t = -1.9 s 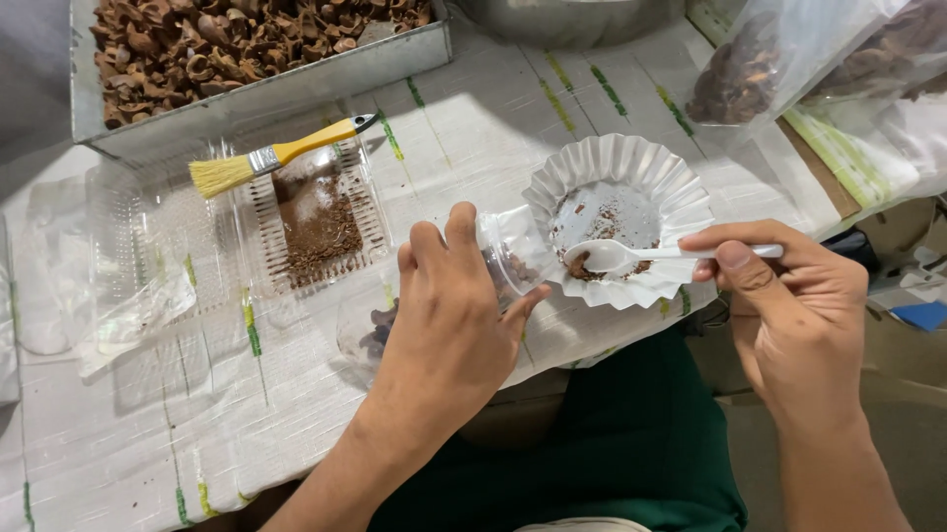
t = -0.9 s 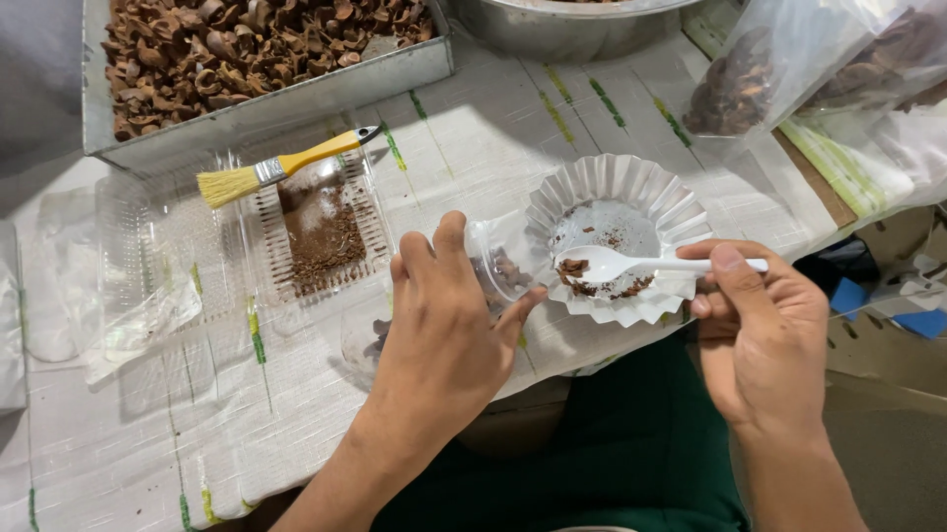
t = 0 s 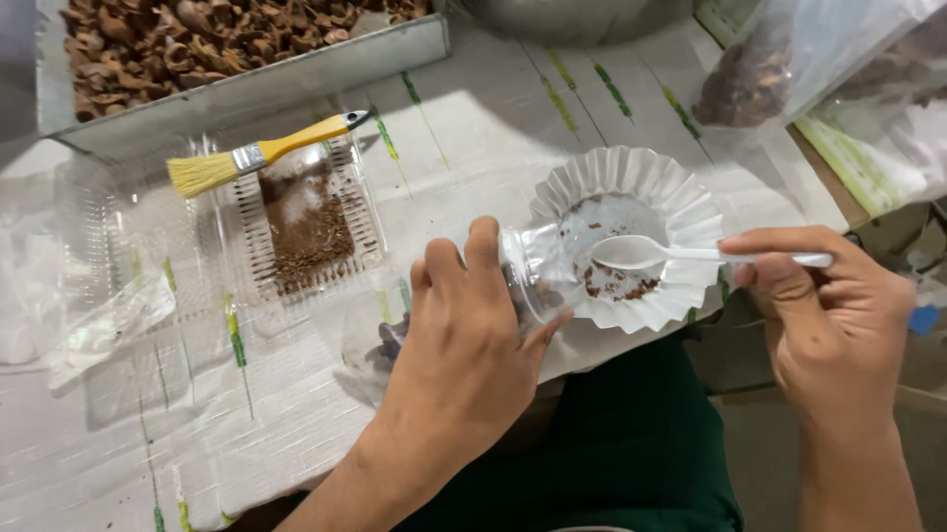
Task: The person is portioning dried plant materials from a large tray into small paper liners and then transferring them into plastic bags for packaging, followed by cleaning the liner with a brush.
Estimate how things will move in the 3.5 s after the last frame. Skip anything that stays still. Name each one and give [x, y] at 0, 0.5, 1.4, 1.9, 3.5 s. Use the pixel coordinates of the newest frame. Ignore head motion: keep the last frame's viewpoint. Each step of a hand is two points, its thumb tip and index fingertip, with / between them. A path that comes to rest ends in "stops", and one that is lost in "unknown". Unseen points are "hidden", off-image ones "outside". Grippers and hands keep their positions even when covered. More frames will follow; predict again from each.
white plastic spoon: [704, 256] [686, 285] [670, 266] [805, 337] hidden
clear plastic bag of dried pieces: [459, 313] [459, 314] [461, 307] [442, 264] [740, 294]
left hand: [558, 319]/[490, 236] [559, 319]/[491, 235] [564, 308]/[467, 219] [511, 292]/[430, 160] [510, 392]/[556, 310]
right hand: [760, 242]/[734, 248] [746, 274]/[718, 313] [764, 273]/[729, 255] [939, 255]/[891, 304] [759, 347]/[730, 322]

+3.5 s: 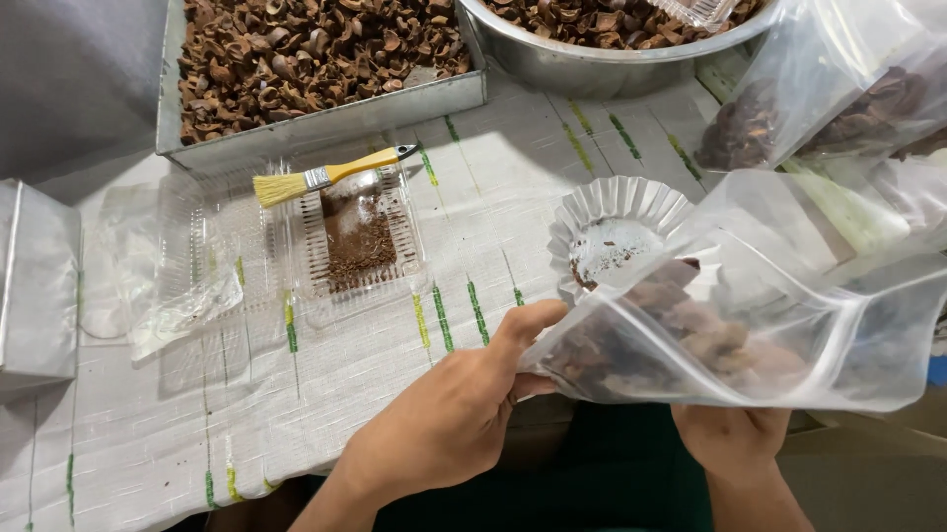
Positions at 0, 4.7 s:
left hand: [525, 389]/[568, 317] [581, 227]/[552, 207]
right hand: [757, 375]/[729, 350] outside/[909, 209]

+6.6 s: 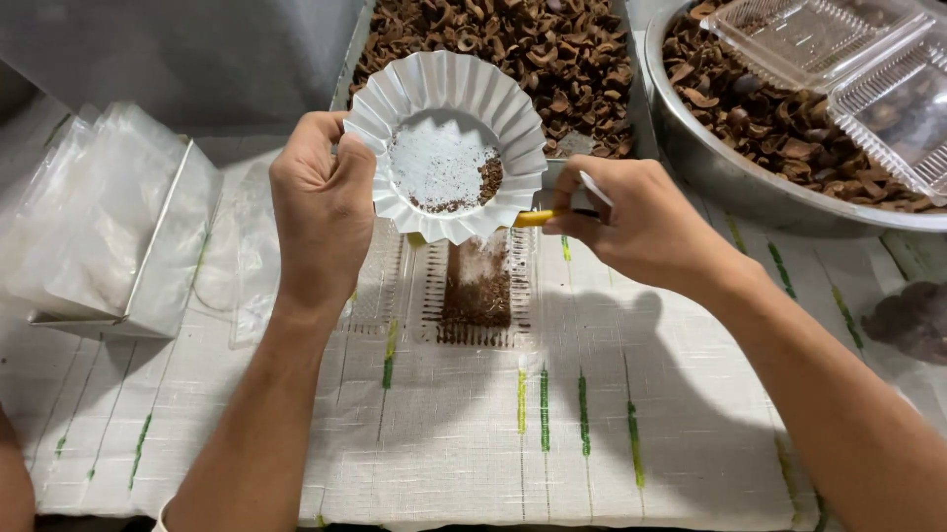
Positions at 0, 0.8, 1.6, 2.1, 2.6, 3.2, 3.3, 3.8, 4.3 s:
fluted silver liner cup: [444, 151] [464, 146] [486, 157] [494, 162] [485, 156] [490, 159] stops
white plastic spoon: [595, 189] [699, 197] [580, 268] [598, 246] [616, 226] [619, 257] [613, 299] [623, 259] [627, 250]
yellow-handled paintbrush: [530, 219] [571, 155] [498, 200] [506, 193] [544, 160] [555, 178] [523, 238] [499, 225] [510, 229]
left hand: [360, 136]/[376, 137] [386, 145]/[399, 135] [409, 159]/[421, 134] [415, 157]/[431, 141] [413, 164]/[421, 138] stops
right hand: [545, 230]/[559, 213] [623, 201]/[604, 160] [543, 263]/[504, 202] [558, 244]/[521, 195] [589, 205]/[558, 166] [584, 226]/[568, 182] [561, 271]/[528, 240] [531, 257]/[507, 220] [521, 244]/[515, 225]

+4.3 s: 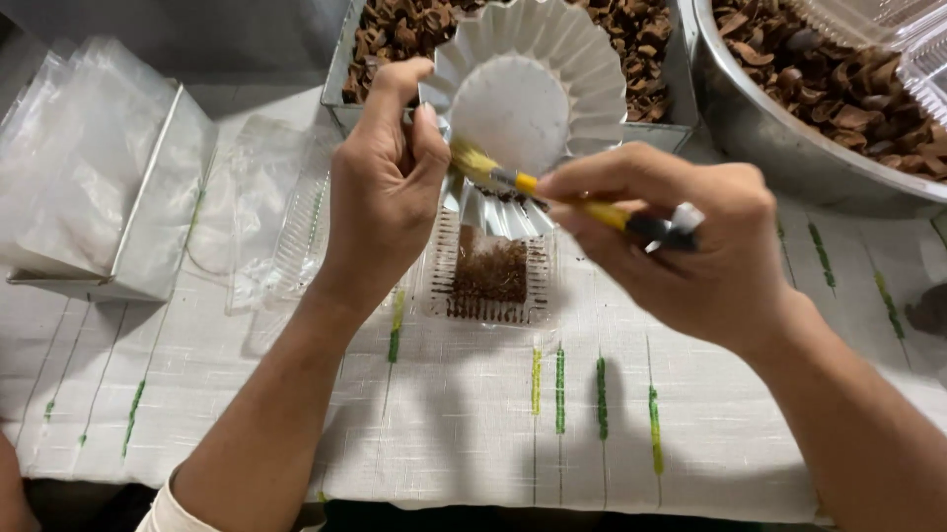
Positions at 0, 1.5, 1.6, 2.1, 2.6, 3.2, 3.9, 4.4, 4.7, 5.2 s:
fluted silver liner cup: [521, 115] [477, 126] [481, 128] [493, 129] [509, 130] [513, 109] [507, 121] [504, 124] [512, 127] [517, 118]
white plastic spoon: [681, 223] hidden hidden [663, 205] [591, 238] [651, 227] [662, 183] [647, 192] [639, 197] [625, 205]
yellow-handled paintbrush: [547, 192] [564, 184] [548, 216] [558, 170] [523, 225] [566, 174] [568, 178] [543, 236] [584, 197] [565, 212]
left hand: [433, 112]/[446, 82] [400, 107]/[419, 69] [406, 113]/[421, 68] [402, 111]/[425, 73] [417, 122]/[438, 80] [416, 114]/[438, 72] [416, 116]/[432, 72] [416, 132]/[436, 84] [418, 137]/[439, 83] [428, 142]/[442, 86]
right hand: [556, 212]/[550, 190] [570, 224]/[547, 176] [555, 247]/[529, 211] [564, 206]/[547, 154] [513, 247]/[490, 210] [581, 157]/[539, 145] [572, 194]/[547, 160] [559, 262]/[513, 221] [586, 234]/[562, 197] [554, 205]/[552, 219]

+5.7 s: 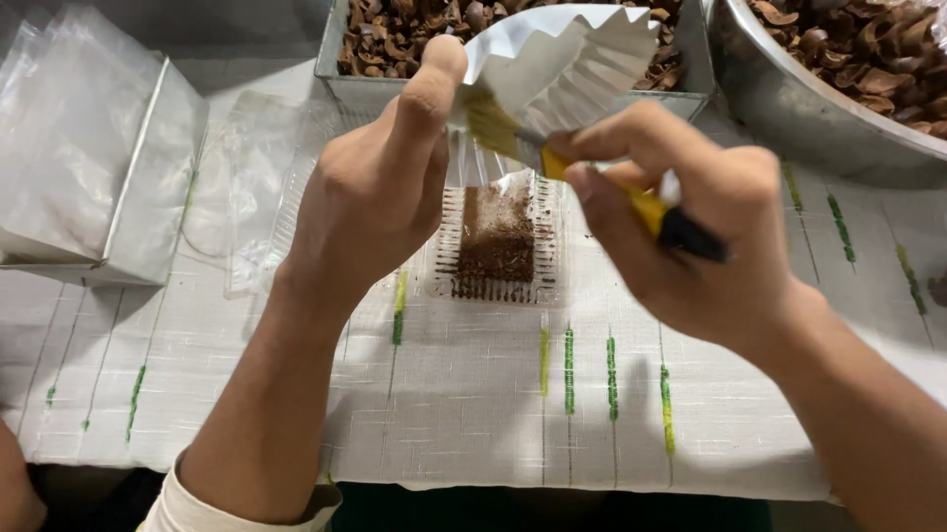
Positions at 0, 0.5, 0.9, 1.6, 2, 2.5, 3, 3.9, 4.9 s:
fluted silver liner cup: [545, 81] [539, 71] [557, 73] [557, 83] [543, 83] [556, 75] [574, 98] [555, 79] [585, 93]
white plastic spoon: [669, 188] [674, 196] [704, 224] [698, 225] [632, 264] [703, 232] [680, 223] [747, 202] [648, 193]
yellow-handled paintbrush: [577, 170] [616, 164] [601, 177] [587, 197] [553, 224] [602, 191] [588, 218] [661, 127] [596, 216]
left hand: [435, 123]/[443, 52] [427, 124]/[434, 50] [444, 119]/[440, 54] [447, 114]/[455, 52] [436, 110]/[454, 56] [448, 123]/[460, 65] [466, 136]/[481, 66] [452, 140]/[460, 77] [488, 158]/[492, 96]
right hand: [570, 180]/[568, 164] [618, 176]/[608, 180] [622, 165]/[581, 157] [580, 210]/[566, 186] [543, 253]/[538, 226] [618, 174]/[601, 196] [572, 220]/[592, 239] [669, 131]/[653, 158] [557, 214]/[528, 216]

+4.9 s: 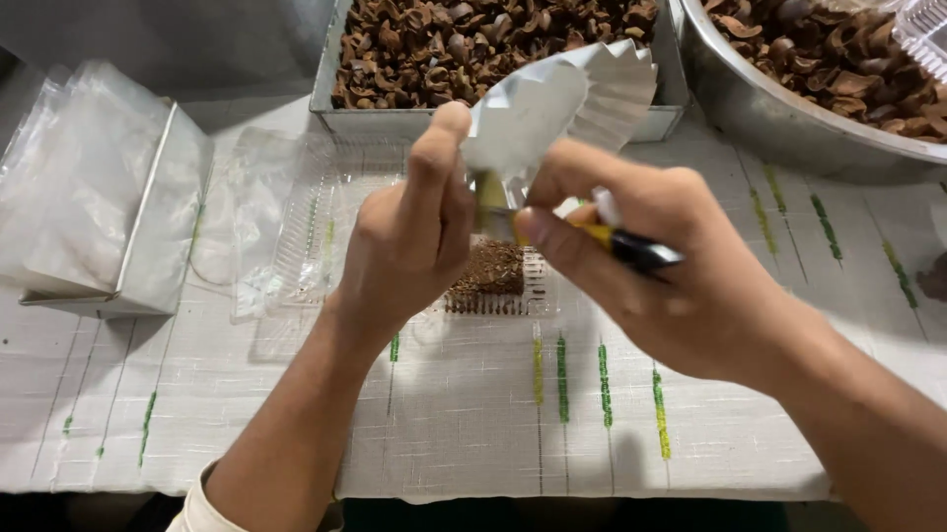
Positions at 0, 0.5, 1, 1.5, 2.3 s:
fluted silver liner cup: [550, 115] [516, 95] [505, 94] [485, 86] [533, 110]
white plastic spoon: [605, 207] [665, 164] [702, 144] [811, 172] outside
yellow-handled paintbrush: [559, 231] [620, 143] [629, 133] [684, 121] outside
left hand: [466, 180]/[463, 124] [424, 154]/[422, 101] [421, 148]/[418, 95] [412, 145]/[398, 101] [421, 144]/[430, 87]
right hand: [521, 230]/[498, 234] [615, 146]/[632, 174] [611, 117]/[651, 155] [654, 162]/[658, 144] outside

